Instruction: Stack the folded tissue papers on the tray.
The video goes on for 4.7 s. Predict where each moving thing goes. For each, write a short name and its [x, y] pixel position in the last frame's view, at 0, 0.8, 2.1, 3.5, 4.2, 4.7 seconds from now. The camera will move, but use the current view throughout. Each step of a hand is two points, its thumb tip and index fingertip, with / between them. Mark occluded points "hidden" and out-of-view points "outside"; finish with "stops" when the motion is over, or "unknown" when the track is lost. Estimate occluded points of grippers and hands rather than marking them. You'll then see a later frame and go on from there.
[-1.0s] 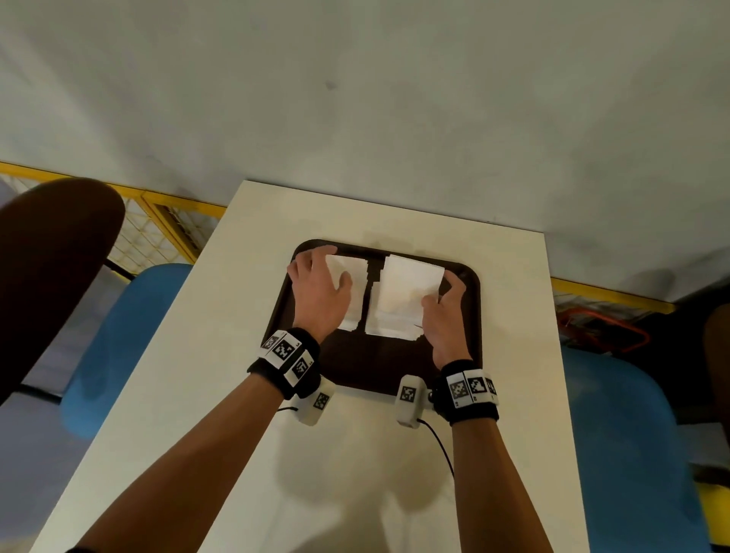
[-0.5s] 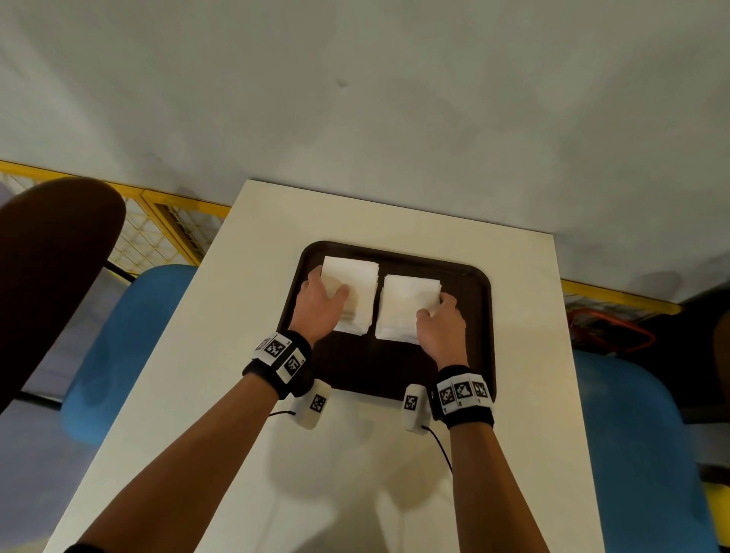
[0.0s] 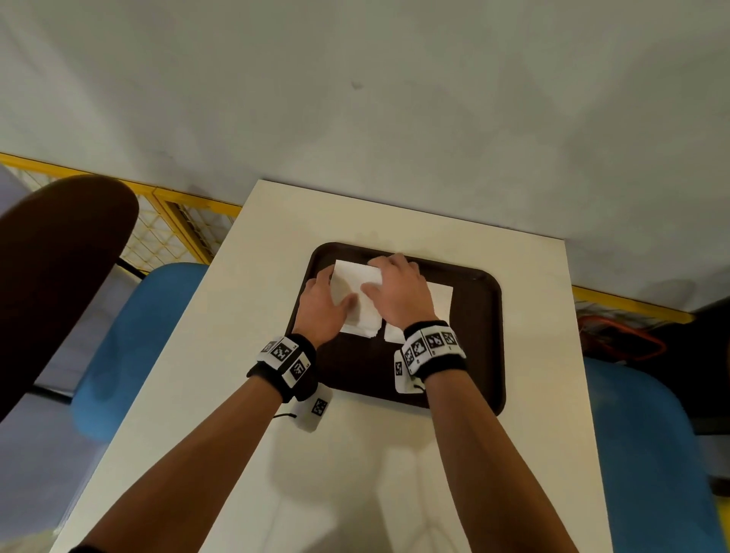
folded white tissue paper: [357, 292] [377, 262] [422, 307] stops
left hand: [354, 296]/[334, 269] [360, 241]/[360, 233] [368, 301]/[360, 271] [385, 319]/[378, 272] [392, 312]/[387, 274] [351, 297]/[332, 286]
right hand: [366, 284]/[373, 265] [390, 250]/[394, 245] [453, 306]/[466, 288] [386, 318]/[401, 279] [379, 322]/[393, 280] [427, 306]/[451, 298]

